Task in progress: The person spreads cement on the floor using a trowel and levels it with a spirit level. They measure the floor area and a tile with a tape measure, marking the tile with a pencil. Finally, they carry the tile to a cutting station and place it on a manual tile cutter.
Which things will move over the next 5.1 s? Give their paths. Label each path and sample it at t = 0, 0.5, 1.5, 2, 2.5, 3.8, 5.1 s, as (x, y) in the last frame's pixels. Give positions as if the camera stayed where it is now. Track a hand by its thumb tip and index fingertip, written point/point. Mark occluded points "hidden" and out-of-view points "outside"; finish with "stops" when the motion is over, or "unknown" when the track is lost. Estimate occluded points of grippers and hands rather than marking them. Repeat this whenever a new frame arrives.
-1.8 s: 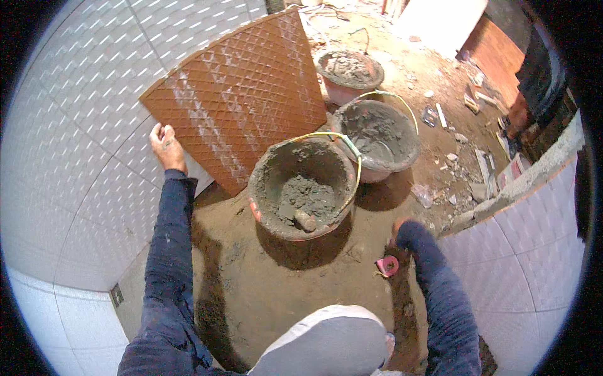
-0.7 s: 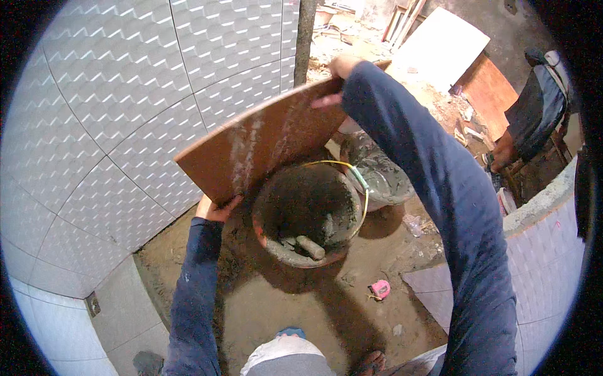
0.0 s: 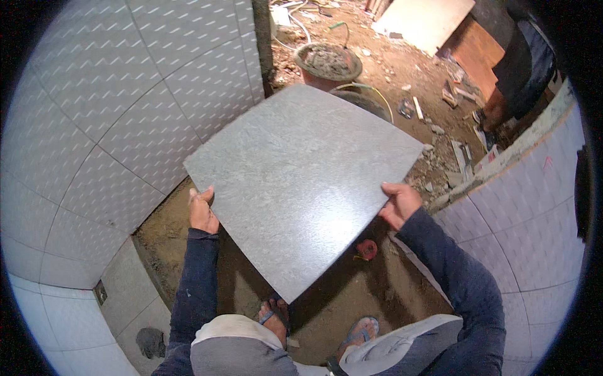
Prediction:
large grey square floor tile: (300, 174) (292, 176) (270, 178) stops
pink and green tape measure: (367, 250) (367, 250) (357, 225) (356, 247) (372, 246) (287, 270) (158, 236)
red marker pen with white cap: hidden hidden (481, 359) (507, 338) (532, 314) (354, 230) (225, 130)
left hand: (213, 191)/(203, 186) (213, 198)/(193, 192) (424, 235)/(419, 234) (377, 225)/(378, 243) (400, 236)/(401, 230) (298, 239)/(296, 249) (145, 206)/(151, 214)
right hand: (383, 185)/(375, 181) (376, 220)/(373, 221) (404, 258)/(408, 240) unknown

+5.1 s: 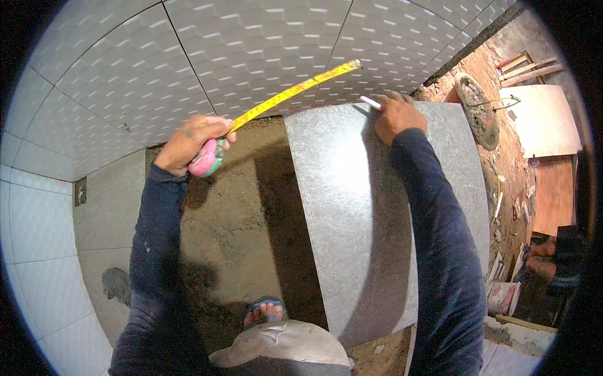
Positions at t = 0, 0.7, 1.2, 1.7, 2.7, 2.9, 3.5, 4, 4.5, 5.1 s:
pink and green tape measure: (206, 159) (235, 148) (241, 143) (244, 143) (244, 138) (237, 140) (235, 138) (223, 143) (274, 329) (291, 358)
red marker pen with white cap: (381, 107) (407, 160) (373, 114) (388, 112) (468, 114) (464, 110) (414, 86) (444, 83) (470, 264) (444, 297)
left hand: (229, 124)/(230, 140) (265, 123)/(266, 134) (272, 121)/(275, 132) (272, 122)/(276, 131) (269, 120)/(274, 125) (263, 120)/(268, 127) (265, 120)/(269, 127) (253, 127)/(257, 135) (307, 308)/(308, 314) (321, 343)/(319, 345)
right hand: (379, 111)/(379, 103) (390, 162)/(390, 150) (380, 114)/(371, 103) (393, 110)/(383, 101) (469, 84)/(452, 102) (451, 87)/(438, 97) (405, 83)/(411, 91) (424, 79)/(424, 84) (463, 273)/(460, 259) (433, 309)/(436, 299)

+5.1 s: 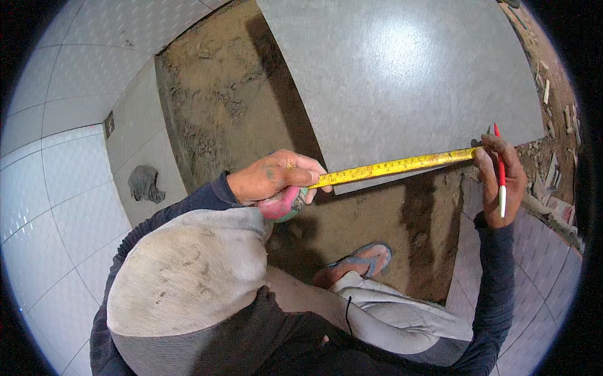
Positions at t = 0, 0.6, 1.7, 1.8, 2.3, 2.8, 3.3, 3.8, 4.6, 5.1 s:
pink and green tape measure: (282, 203) (289, 211) (285, 209) (286, 207) (283, 205) (282, 204) (286, 137) (431, 142) (487, 168) (484, 195)
red marker pen with white cap: (501, 169) (499, 171) (518, 182) (518, 183) (511, 189) (509, 187) (505, 182) (471, 125) (496, 168) (491, 196)
left hand: (319, 177)/(325, 190) (322, 188)/(330, 197) (319, 186)/(324, 198) (320, 186)/(325, 197) (315, 184)/(320, 196) (312, 183)/(317, 195) (321, 93)/(332, 108) (431, 87)/(434, 99) (425, 2)/(426, 11) (448, 42)/(436, 59)
right hand: (484, 153)/(486, 141) (481, 154)/(484, 146) (511, 157)/(508, 152) (510, 159)/(507, 154) (503, 169)/(498, 168) (495, 173)/(493, 175) (494, 163)/(487, 175) (457, 111)/(433, 113) (477, 152)/(482, 150) (476, 187)/(488, 180)

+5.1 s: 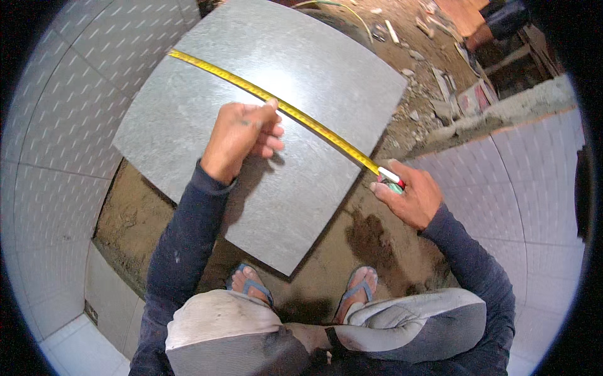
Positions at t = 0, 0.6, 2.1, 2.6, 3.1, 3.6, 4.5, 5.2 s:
red marker pen with white cap: (396, 180) (401, 183) (437, 182) (409, 189) (393, 187) stops
left hand: (278, 105)/(280, 125) (374, 176)/(387, 176) (379, 166)/(389, 165) (376, 173)/(384, 164) (374, 174)/(382, 171) stops
right hand: (378, 188)/(385, 169) (382, 192)/(399, 186) (425, 164)/(422, 178) (394, 184)/(394, 177) (381, 182)/(383, 174) (380, 182)/(382, 176) (383, 179)/(385, 173) (377, 179)/(381, 174)

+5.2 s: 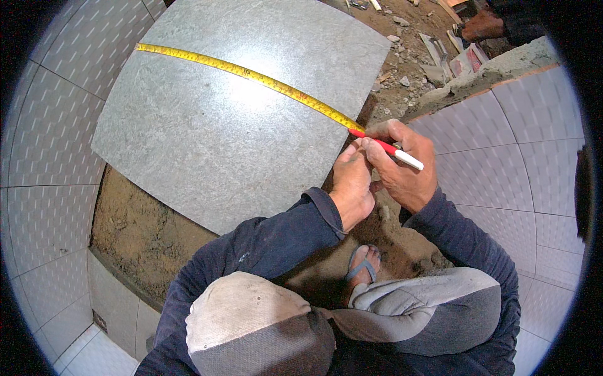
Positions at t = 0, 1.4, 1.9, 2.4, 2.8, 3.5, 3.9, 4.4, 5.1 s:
pink and green tape measure: hidden (357, 289) (335, 308) (336, 300) (329, 300) (319, 299) (320, 303) (321, 303) (326, 295)
red marker pen with white cap: (387, 149) (365, 227) (343, 245) (342, 255) (345, 259) (340, 291) (329, 290) (327, 287) (350, 268)
left hand: (366, 140)/(376, 137) (323, 226)/(330, 237) (304, 240)/(310, 256) (317, 264)/(333, 266) (322, 260)/(343, 267) (323, 271)/(341, 260) (320, 276)/(338, 269) (320, 272)/(337, 272) (320, 270)/(340, 275)
right hand: (368, 145)/(372, 140) (349, 239)/(359, 243) (335, 257)/(345, 256) (331, 267)/(338, 265) (337, 273)/(345, 269) (342, 295)/(327, 285) (335, 296)/(318, 284) (331, 294)/(313, 281) (346, 276)/(330, 257)

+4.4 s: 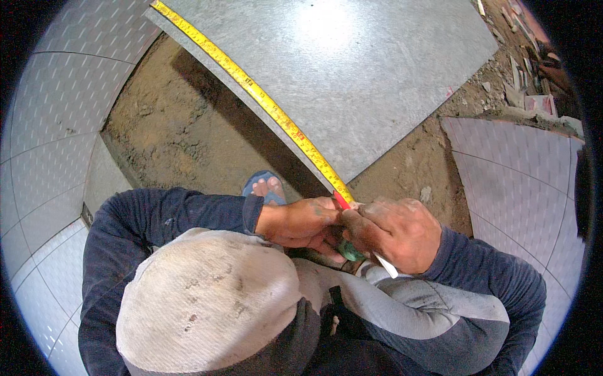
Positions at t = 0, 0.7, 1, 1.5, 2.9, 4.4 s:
pink and green tape measure: (351, 248) (364, 240) (304, 235) (182, 171) hidden (127, 247)
red marker pen with white cap: (364, 231) (406, 216) (486, 126) (523, 155) (468, 154) (518, 130)
left hand: (352, 216)/(367, 223) (359, 211)/(371, 226) (318, 206)/(325, 224) (157, 148)/(168, 151) (424, 115)/(411, 116) (469, 100)/(468, 109)
right hand: (364, 242)/(353, 219) (396, 224)/(390, 195) (487, 122)/(476, 100) (514, 142)/(505, 123) (468, 166)/(473, 159) (506, 134)/(504, 119)

